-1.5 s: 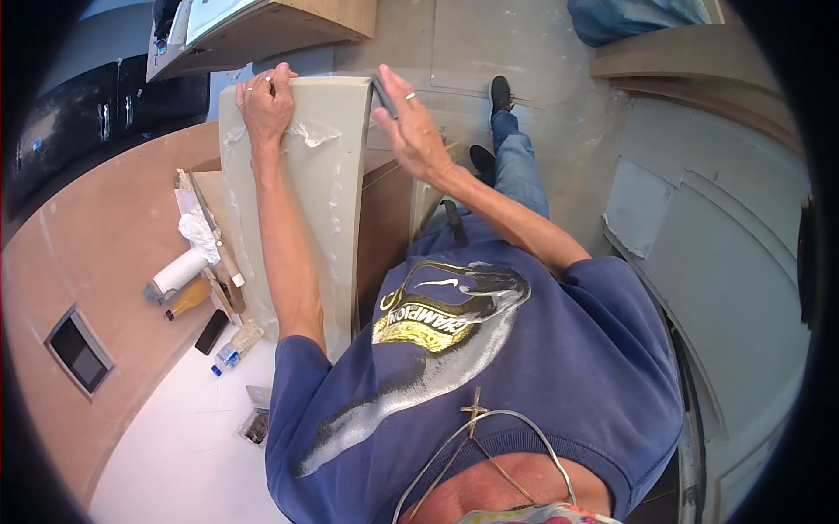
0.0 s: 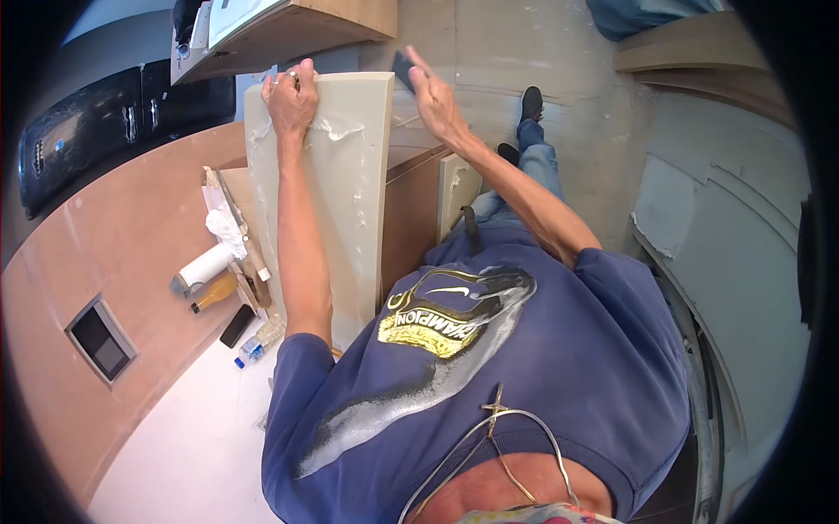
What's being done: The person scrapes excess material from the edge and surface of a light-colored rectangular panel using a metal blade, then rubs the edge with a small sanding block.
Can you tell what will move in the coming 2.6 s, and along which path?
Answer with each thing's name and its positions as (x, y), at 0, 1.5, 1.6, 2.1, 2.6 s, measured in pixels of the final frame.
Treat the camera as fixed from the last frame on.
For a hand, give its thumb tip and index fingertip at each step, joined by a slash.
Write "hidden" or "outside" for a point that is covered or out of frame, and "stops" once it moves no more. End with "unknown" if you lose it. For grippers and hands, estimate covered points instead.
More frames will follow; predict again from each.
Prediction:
small dark gray sanding block: (402, 69) (483, 70) (474, 68) (448, 73) (446, 87)
left hand: (309, 64)/(316, 77) (465, 160)/(473, 133) (449, 153)/(439, 122) (455, 76)/(461, 73) (436, 96)/(431, 97)
right hand: (412, 70)/(410, 48) (485, 58)/(480, 48) (476, 55)/(471, 47) (469, 85)/(433, 56) (419, 84)/(422, 80)

